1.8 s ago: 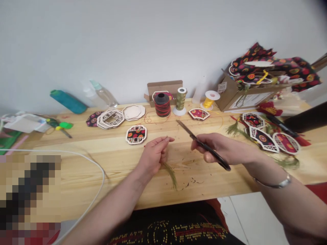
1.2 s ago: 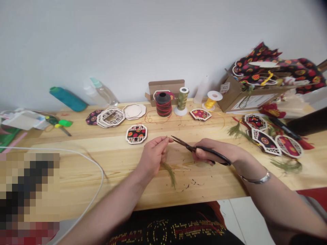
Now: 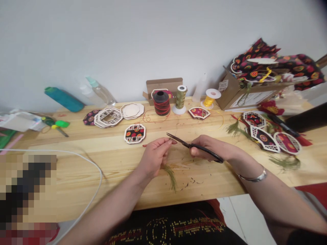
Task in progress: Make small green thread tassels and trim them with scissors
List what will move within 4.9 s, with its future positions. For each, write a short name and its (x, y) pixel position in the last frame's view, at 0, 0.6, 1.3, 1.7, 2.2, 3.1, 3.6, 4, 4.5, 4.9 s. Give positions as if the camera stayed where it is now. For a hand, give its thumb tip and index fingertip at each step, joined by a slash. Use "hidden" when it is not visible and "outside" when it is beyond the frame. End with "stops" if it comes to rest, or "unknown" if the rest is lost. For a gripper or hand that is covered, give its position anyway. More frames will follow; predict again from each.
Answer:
black scissors: (195, 147) (194, 152) (210, 140) (213, 128) stops
green thread tassel: (168, 170) (166, 165) (164, 163) (165, 165) (165, 164) (167, 163) (167, 162) (164, 161) stops
left hand: (174, 140)/(176, 144) (165, 134)/(166, 136) (161, 132)/(162, 134) (164, 134)/(165, 135) (163, 134)/(165, 135) (162, 138)/(171, 136) (163, 137)/(167, 136) (158, 134)/(162, 135) stops
right hand: (189, 153)/(202, 155) (189, 163)/(200, 160) (213, 144)/(217, 146) (215, 128)/(220, 129) (180, 149)/(181, 150) (178, 148)/(178, 151) (185, 136)/(181, 138) (175, 136)/(173, 138) (172, 127)/(174, 130) (173, 127)/(174, 130)

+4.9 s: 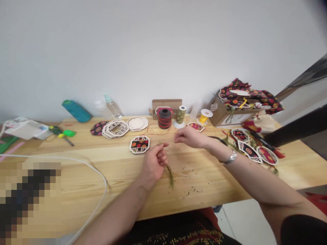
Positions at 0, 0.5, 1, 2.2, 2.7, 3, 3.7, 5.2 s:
green thread tassel: (169, 170) (170, 172) (171, 172) (171, 171) (172, 171) (174, 171) (173, 176) (171, 176)
thin gold thread: hidden hidden (178, 122) hidden (177, 141) (176, 144) (178, 139) (174, 154)
left hand: (165, 145)/(167, 145) (165, 144)/(168, 146) (165, 145)/(169, 146) (170, 151)/(172, 147) (173, 146)/(175, 149) (174, 147)/(177, 148) (175, 148)/(174, 155) (176, 150)/(176, 158)
right hand: (176, 139)/(176, 142) (173, 148)/(174, 151) (178, 117)/(182, 123) (203, 111)/(199, 120) (173, 142)/(174, 148) (175, 141)/(176, 147) (182, 134)/(182, 139) (176, 154)/(176, 155)

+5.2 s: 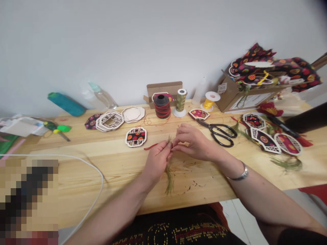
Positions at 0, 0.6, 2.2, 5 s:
right hand: (174, 146)/(174, 147) (177, 140)/(178, 144) (174, 141)/(174, 141) unknown

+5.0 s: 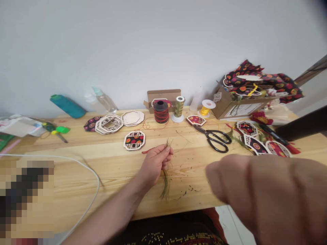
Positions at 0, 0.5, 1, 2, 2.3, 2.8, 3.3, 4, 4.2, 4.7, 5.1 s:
green thread tassel: (165, 175) (165, 176) (165, 176) (167, 179) (167, 185) (167, 185) (167, 184) (171, 177) (171, 176) (170, 175) (171, 174)
thin gold thread: hidden hidden (188, 142) (172, 147) hidden hidden hidden (174, 145) (174, 145) hidden hidden
left hand: (173, 147)/(172, 154) (172, 147)/(171, 154) (172, 147)/(171, 155) (174, 149)/(175, 157) (178, 154)/(177, 163) (179, 156)/(178, 164) (178, 154)/(176, 162) (174, 148)/(179, 152) (175, 147)/(179, 152) (175, 148)/(177, 153) (174, 147)/(174, 152)

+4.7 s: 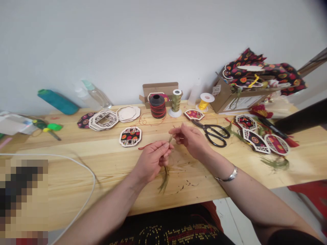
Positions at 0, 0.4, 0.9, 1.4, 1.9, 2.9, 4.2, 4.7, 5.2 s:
green thread tassel: (166, 171) (166, 170) (166, 173) (176, 137) (170, 142) (162, 136) (155, 137) (166, 161) (163, 173)
left hand: (171, 144)/(173, 149) (170, 143)/(170, 148) (171, 144)/(174, 150) (172, 146)/(176, 147) (169, 144)/(173, 138) (164, 141)/(166, 139) (132, 134)/(135, 137) (166, 141)/(174, 139) (174, 147)/(173, 152)
right hand: (180, 124)/(171, 133) (170, 142)/(167, 141) (169, 141)/(174, 148) (181, 125)/(185, 132) (171, 140)/(171, 143) (168, 143)/(165, 150) (175, 134)/(177, 139) (171, 147)/(171, 151) (172, 146)/(171, 150)

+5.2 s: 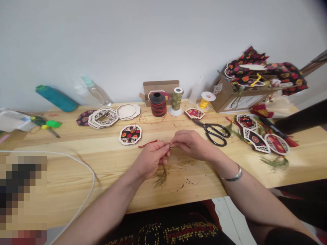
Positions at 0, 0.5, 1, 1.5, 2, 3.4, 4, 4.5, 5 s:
black scissors: (209, 129) (209, 129) (209, 129) (209, 129) (211, 131) (193, 154) (192, 154) (192, 154) (190, 198)
green thread tassel: (163, 171) (162, 173) (159, 173) (158, 173) (158, 172) (159, 173) (159, 173) (157, 168) (157, 163)
left hand: (174, 145)/(173, 151) (175, 147)/(175, 150) (173, 144)/(174, 147) (171, 142)/(172, 144) (170, 142)/(171, 143) (171, 143)/(172, 142) (171, 143)/(172, 142) (165, 138)/(165, 137) (159, 133)/(159, 133)
right hand: (173, 144)/(171, 148) (175, 141)/(173, 145) (175, 137)/(174, 141) (202, 128)/(203, 128) (222, 137)/(218, 133) (190, 154)/(190, 165) (191, 153)/(189, 164) (191, 152)/(191, 164) (193, 214)/(202, 199)

